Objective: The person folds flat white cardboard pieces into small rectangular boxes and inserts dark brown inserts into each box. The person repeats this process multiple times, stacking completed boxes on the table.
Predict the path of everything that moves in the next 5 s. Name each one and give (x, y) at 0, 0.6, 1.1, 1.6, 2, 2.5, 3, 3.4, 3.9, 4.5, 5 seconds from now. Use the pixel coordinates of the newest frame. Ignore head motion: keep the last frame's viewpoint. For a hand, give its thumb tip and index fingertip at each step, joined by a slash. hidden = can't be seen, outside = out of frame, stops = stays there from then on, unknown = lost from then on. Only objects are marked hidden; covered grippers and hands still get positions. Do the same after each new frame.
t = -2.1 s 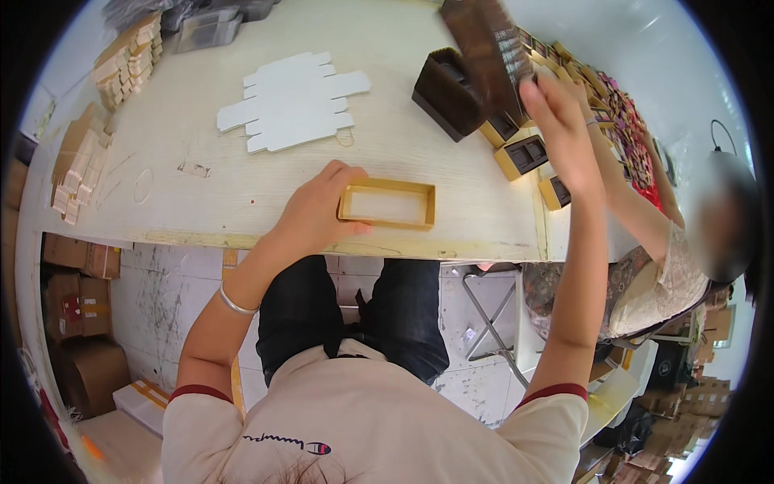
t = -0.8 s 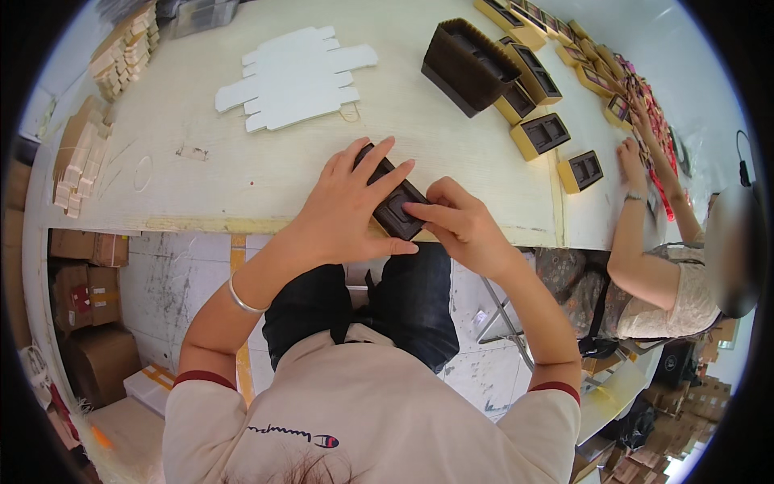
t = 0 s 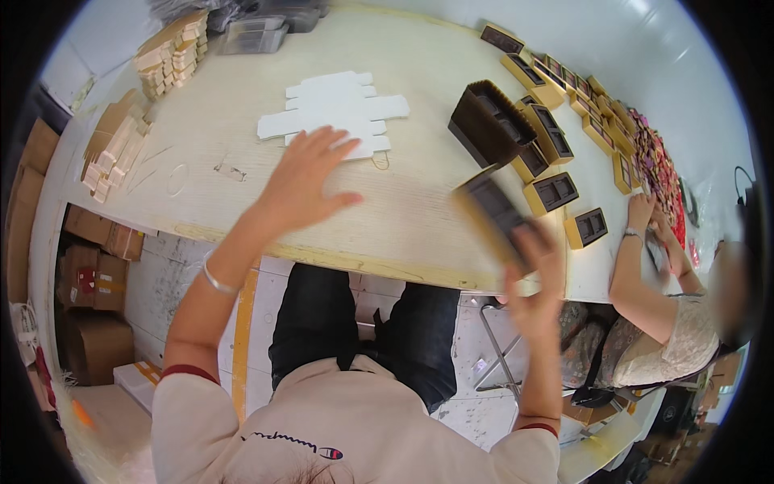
gold cardboard box: (496, 223) (621, 173) (621, 173) (621, 173) hidden hidden hidden hidden hidden hidden hidden
white and gold folding box: (331, 114) (338, 116) (335, 114) (389, 247) (404, 239) (410, 235) (413, 234) (398, 274) (396, 255) (397, 244) (413, 245)
left hand: (355, 203)/(358, 148) (327, 165)/(327, 154) (311, 146)/(311, 147) (388, 293)/(393, 284) (399, 284)/(401, 271) (389, 284)/(389, 270) (406, 273)/(393, 257) (390, 242)/(399, 240) (382, 234)/(401, 236) (386, 262)/(397, 230) (373, 286)/(388, 264)
right hand: (513, 260)/(522, 225) (539, 211)/(553, 190) (446, 258)/(451, 242) (428, 288)/(430, 273) (419, 289)/(421, 271) (420, 289)/(423, 280) (417, 272)/(414, 256) (436, 321)/(425, 297) (415, 292)/(412, 277) (413, 256)/(411, 249) (415, 289)/(426, 277)

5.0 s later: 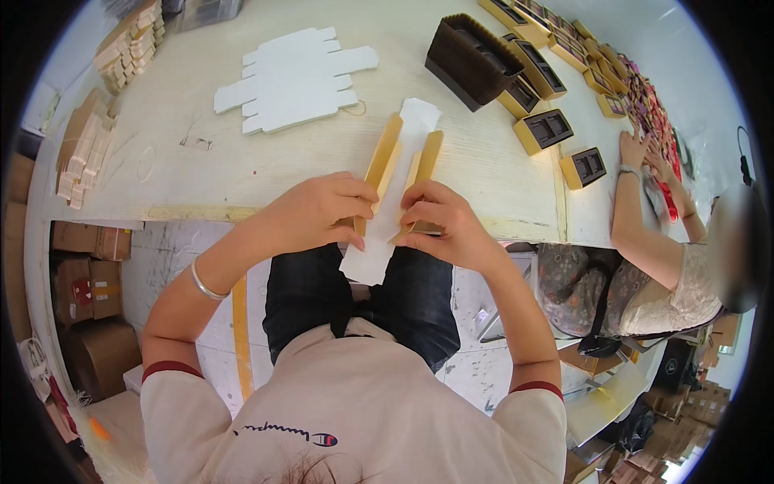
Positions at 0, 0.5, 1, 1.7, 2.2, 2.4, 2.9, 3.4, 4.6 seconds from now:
white and gold folding box: (393, 190) (392, 188) (390, 173) (387, 167) (389, 172) (407, 176) (406, 195) (396, 182) (401, 172)
left hand: (356, 242)/(369, 215) (389, 226)/(391, 206) (389, 220)/(388, 198) (378, 212)/(378, 203) (357, 213)/(358, 201) (378, 218)/(387, 187) (381, 244)/(386, 203) (392, 237)/(392, 225) (396, 211)/(401, 187)
right hand: (403, 239)/(412, 225) (396, 236)/(393, 220) (402, 241)/(395, 213) (398, 220)/(393, 204) (423, 201)/(421, 190) (408, 217)/(406, 207) (439, 248)/(422, 226) (410, 234)/(414, 225) (413, 210)/(419, 200)

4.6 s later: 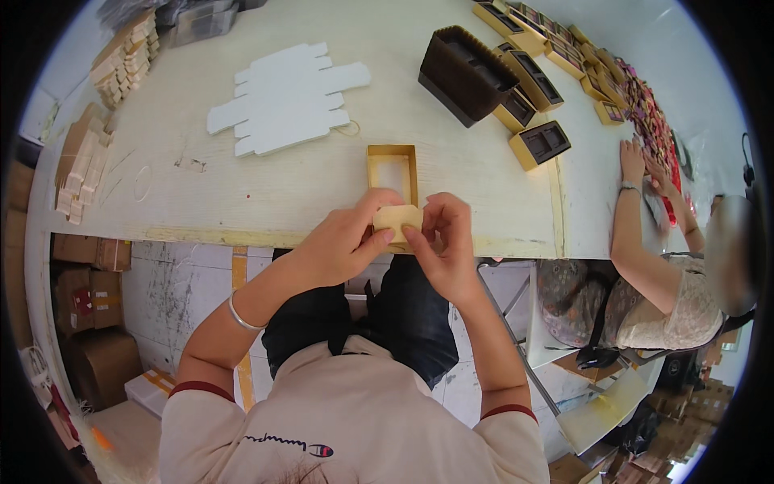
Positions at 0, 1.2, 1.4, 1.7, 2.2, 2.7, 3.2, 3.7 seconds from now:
white and gold folding box: (393, 194) (403, 182) (403, 174) (410, 174) (381, 171) (421, 200) (402, 207) (389, 196)
dark brown plastic insert: hidden (475, 61) (470, 58) (466, 64) (473, 69) (421, 197) (397, 199) (386, 192)
left hand: (388, 234)/(393, 209) (375, 213)/(386, 154) (375, 207)/(368, 147) (377, 205)/(375, 156) (361, 207)/(352, 139) (377, 223)/(386, 165) (390, 245)/(401, 169) (375, 238)/(410, 183)
right hand: (406, 232)/(412, 222) (487, 90)/(494, 90) (483, 87)/(492, 91) (478, 80)/(488, 89) (528, 82)/(528, 100) (450, 162)/(455, 167) (416, 246)/(420, 202) (410, 240)/(392, 211)

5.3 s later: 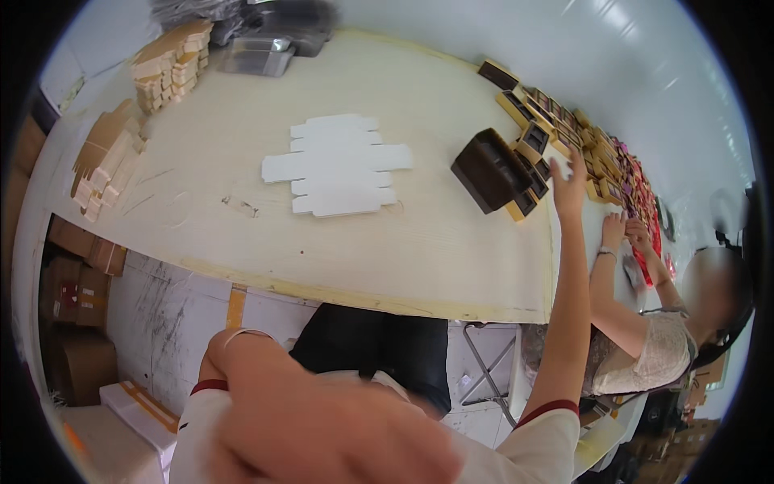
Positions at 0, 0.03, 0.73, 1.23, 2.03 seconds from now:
flat white cardboard blank: (336, 163) (336, 163) (328, 166) (397, 269) (408, 274)
left hand: outside outside (355, 336)/(385, 348) (395, 323)/(403, 314) (375, 325)/(390, 307)
right hand: (550, 161)/(566, 147) (556, 159)/(573, 148) (364, 210)/(360, 191) (432, 324)/(434, 316) (413, 329)/(415, 310)

